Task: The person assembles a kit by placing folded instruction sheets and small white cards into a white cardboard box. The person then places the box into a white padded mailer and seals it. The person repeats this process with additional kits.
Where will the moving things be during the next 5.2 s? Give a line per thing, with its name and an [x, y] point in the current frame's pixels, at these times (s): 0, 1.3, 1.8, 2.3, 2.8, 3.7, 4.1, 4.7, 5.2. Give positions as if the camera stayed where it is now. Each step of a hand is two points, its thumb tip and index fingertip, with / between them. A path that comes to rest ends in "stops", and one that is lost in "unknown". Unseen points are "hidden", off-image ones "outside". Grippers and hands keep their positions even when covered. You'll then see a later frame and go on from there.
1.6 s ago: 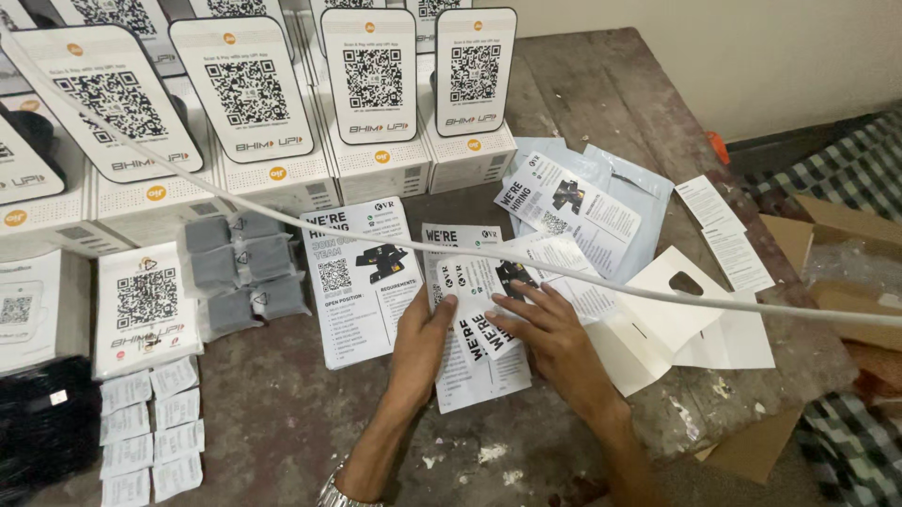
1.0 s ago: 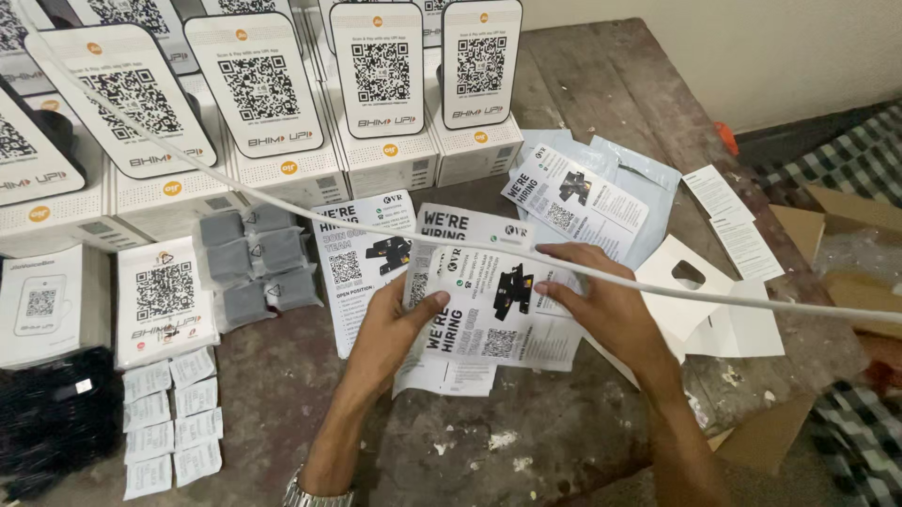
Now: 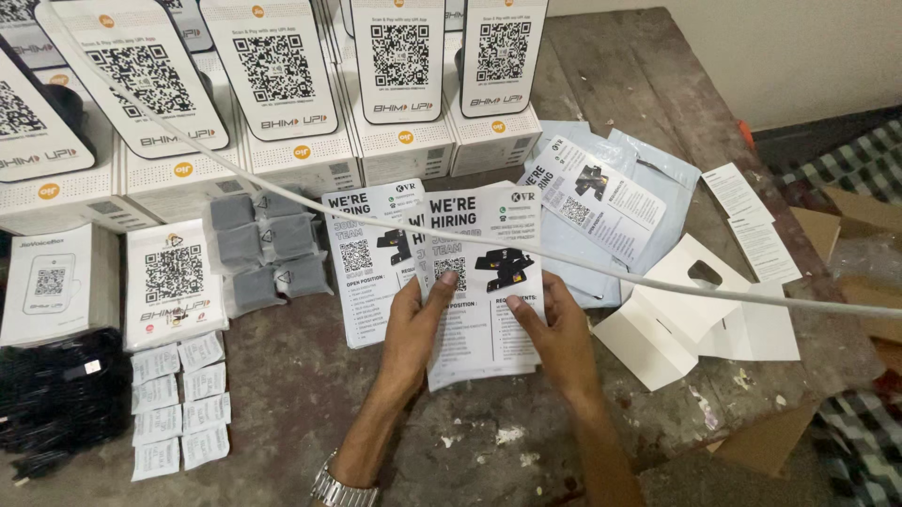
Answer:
bunch of hiring flyers: [482, 284] [441, 273] [389, 270] [380, 267] [375, 263] [386, 264] stops
left hand: [450, 279]/[462, 282] [394, 279]/[356, 235] [405, 361]/[340, 306] [380, 354]/[340, 301] [374, 328]/[335, 281] [360, 258]/[324, 227] [359, 259]/[314, 224] [376, 364]/[321, 305] [360, 360]/[316, 306]
right hand: [515, 302]/[522, 280] [486, 275]/[490, 242] [441, 278]/[453, 240] [419, 349]/[430, 270] [420, 324]/[435, 259] [429, 237]/[433, 198] [427, 233]/[433, 191] [444, 340]/[460, 286] [441, 336]/[452, 288]

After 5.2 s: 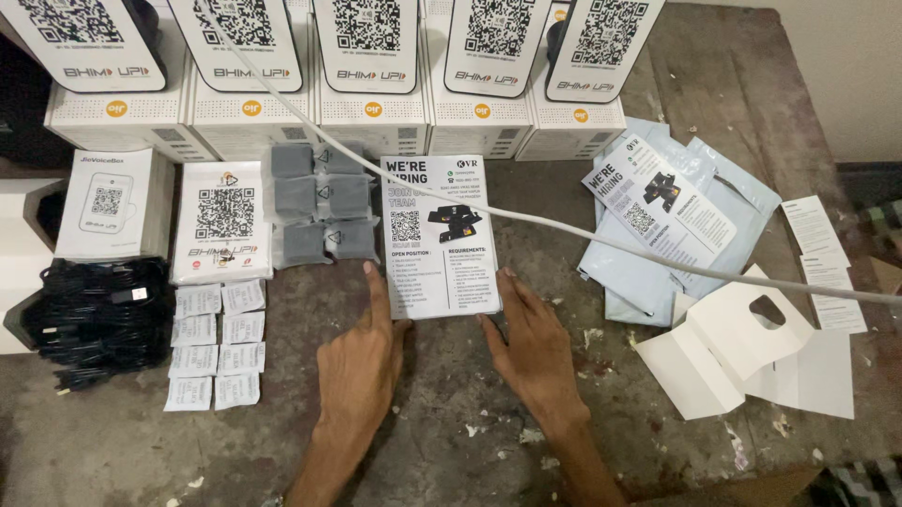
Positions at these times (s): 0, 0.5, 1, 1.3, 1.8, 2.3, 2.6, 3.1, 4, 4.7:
single hiring flyer: [660, 201] [660, 201] [667, 200] [666, 202] [666, 207] [564, 263] [509, 262] [442, 234] stops
pale blue plastic mailer: [631, 263] [631, 263] [631, 263] [631, 263] [631, 263] [631, 263] [631, 263] [631, 263] [631, 263] [658, 216]
left hand: [396, 328]/[362, 267] [517, 270]/[522, 247] [567, 289]/[573, 271] [562, 284]/[568, 265] [565, 279]/[565, 258] [518, 260]/[521, 238] [459, 251]/[447, 212] [451, 326]/[452, 268] [461, 325]/[469, 276] [609, 262]/[601, 220]
right hand: [483, 319]/[502, 273] [610, 239]/[642, 205] [628, 222]/[637, 214] [629, 224]/[640, 210] [630, 230]/[638, 219] [593, 269]/[598, 244] [563, 283]/[561, 261] [491, 262]/[494, 232] [495, 268]/[518, 230] [644, 305]/[668, 274]

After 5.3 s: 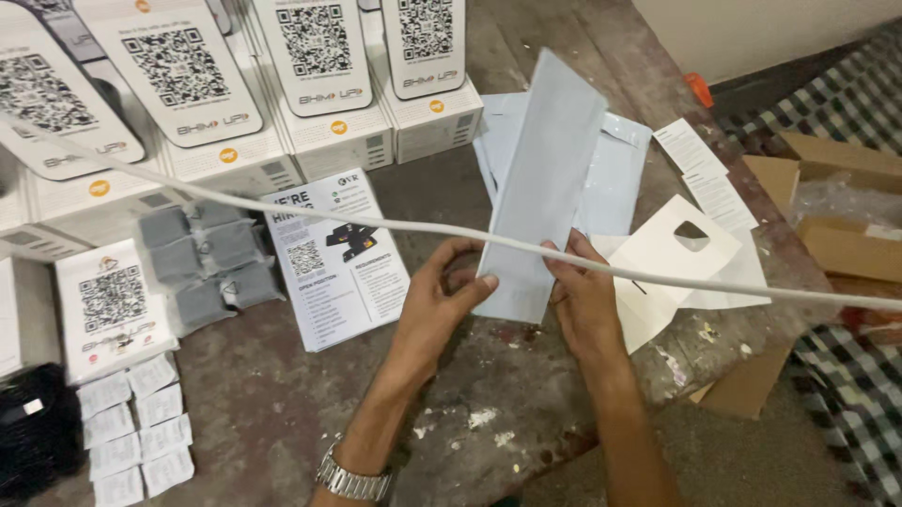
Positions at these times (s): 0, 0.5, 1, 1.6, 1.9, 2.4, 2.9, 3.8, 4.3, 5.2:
pale blue plastic mailer: [541, 190] [442, 228] [469, 232] [499, 241] [459, 246] [449, 249] [428, 246] [400, 224] stops
pale blue plastic mailer: [581, 197] [581, 197] [581, 197] [581, 197] [581, 197] [581, 197] [581, 197] [581, 197] [580, 186] [473, 254]
left hand: [494, 281]/[484, 245] [445, 246]/[444, 237] [479, 243]/[477, 232] [469, 272]/[452, 225] [432, 267]/[417, 234] [483, 351]/[465, 301] [451, 378]/[456, 311] [471, 359]/[482, 304] [508, 310]/[506, 279] [455, 272]/[466, 269]
right hand: [548, 248]/[550, 225] [492, 270]/[478, 246] [496, 273]/[469, 249] [520, 265]/[532, 231] [498, 310]/[504, 275] [491, 303]/[508, 256] [481, 295]/[479, 266] [519, 277]/[542, 237] [625, 249]/[631, 237] [523, 306]/[532, 276]

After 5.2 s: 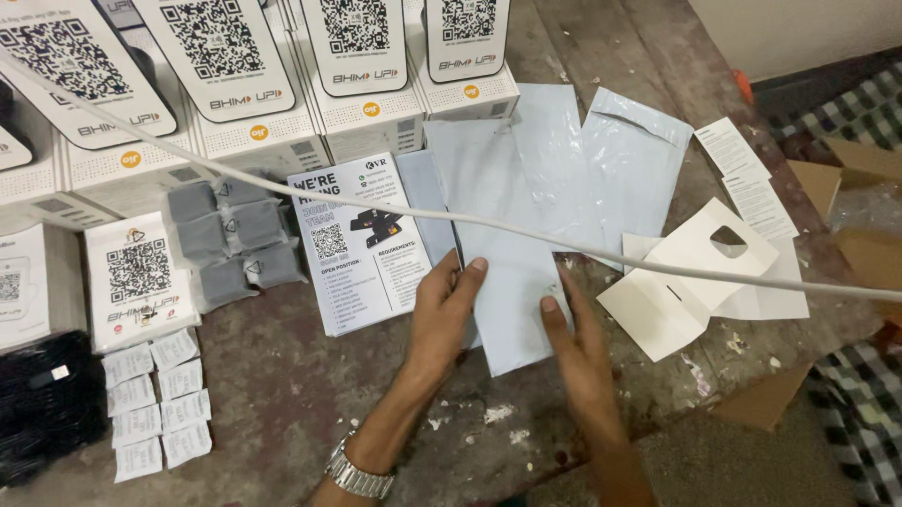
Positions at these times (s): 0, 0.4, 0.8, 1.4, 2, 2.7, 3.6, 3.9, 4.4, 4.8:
pale blue plastic mailer: [500, 245] [512, 236] [517, 258] [463, 248] [458, 240] [460, 226] stops
pale blue plastic mailer: [555, 162] [555, 162] [555, 162] [555, 162] [555, 162] [555, 162] [612, 153] [555, 171] [580, 217] [587, 195]
left hand: [480, 263]/[490, 260] [498, 285]/[483, 246] [489, 304]/[452, 246] [464, 364]/[482, 314] [476, 371]/[477, 302] [507, 296]/[499, 253] [535, 248]/[536, 229] [580, 213]/[557, 231] [594, 232]/[565, 250] [512, 223]/[497, 158]
right hand: [548, 302]/[557, 272] [563, 301]/[565, 272] [565, 310]/[577, 273] [515, 299]/[527, 261] [507, 294]/[533, 249] [534, 249]/[557, 209] [672, 262]/[659, 243] [604, 305]/[601, 280] [573, 304]/[563, 268] [598, 271]/[616, 234]

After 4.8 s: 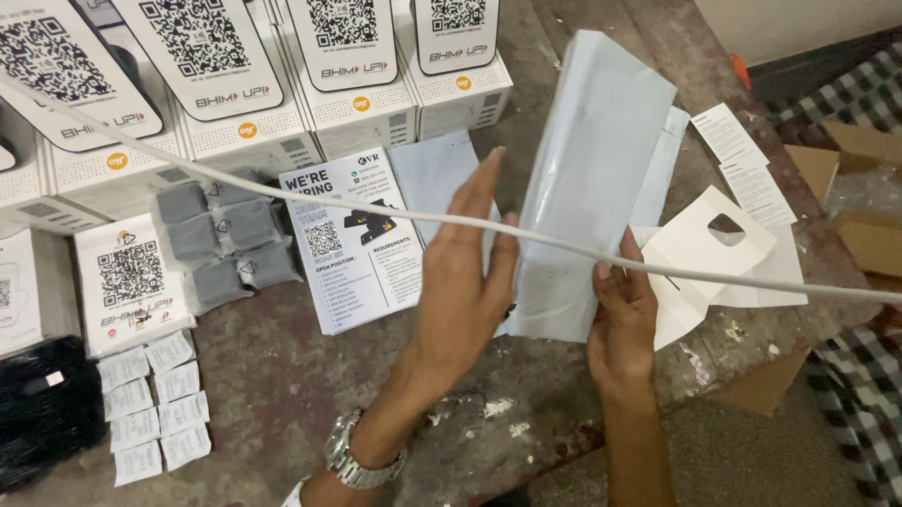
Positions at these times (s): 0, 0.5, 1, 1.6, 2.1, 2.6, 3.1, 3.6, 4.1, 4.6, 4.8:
pale blue plastic mailer: [585, 190] [521, 229] [525, 236] [464, 231] [465, 229] [465, 227] [471, 228] [494, 207] stops
pale blue plastic mailer: [662, 166] [662, 166] [662, 166] [662, 166] [662, 166] [662, 166] [662, 166] [643, 159] [669, 126] [610, 136] [588, 181]
left hand: [509, 220]/[493, 153] [492, 252]/[475, 212] [465, 288]/[453, 237] [491, 340]/[481, 296] [478, 338]/[477, 289] [477, 341]/[473, 291] [482, 344]/[476, 292] [548, 244]/[549, 214] [542, 223]/[538, 215] [544, 200]/[574, 213] [522, 230]/[520, 242]
right hand: [598, 266]/[616, 229] [543, 297]/[575, 243] [557, 293]/[581, 238] [518, 259]/[527, 226] [509, 259]/[515, 231] [508, 259]/[514, 229] [509, 264]/[510, 236] [556, 224]/[583, 199] [640, 202]/[644, 199] [587, 252]/[595, 245] [507, 310]/[514, 301]

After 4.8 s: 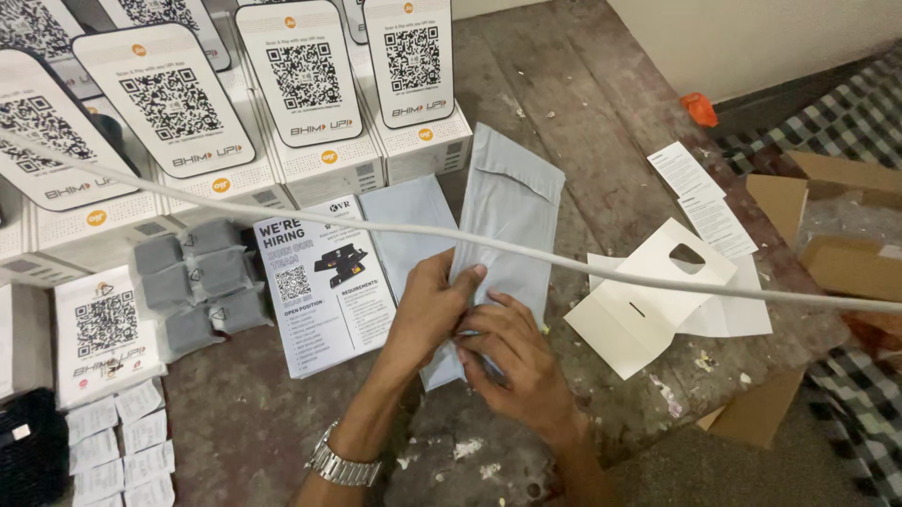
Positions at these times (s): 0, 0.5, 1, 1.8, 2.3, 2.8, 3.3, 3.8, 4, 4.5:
pale blue plastic mailer: [505, 232] [466, 268] [487, 261] [478, 292] [467, 285] [423, 277] stops
left hand: [479, 269]/[480, 279] [426, 279]/[419, 280] [390, 299]/[352, 249] [455, 320]/[429, 273] [470, 387]/[465, 343] [428, 394]/[439, 345] [435, 390]/[431, 344] [417, 412]/[429, 346] [431, 388]/[430, 340] [424, 383]/[432, 337]
right hand: [466, 348]/[471, 339] [507, 325]/[516, 293] [536, 319]/[552, 289] [502, 351]/[535, 296] [514, 316]/[526, 273] [474, 301]/[483, 269] [465, 304]/[475, 271] [464, 305]/[478, 270] [469, 302]/[480, 270] [472, 308]/[476, 279]

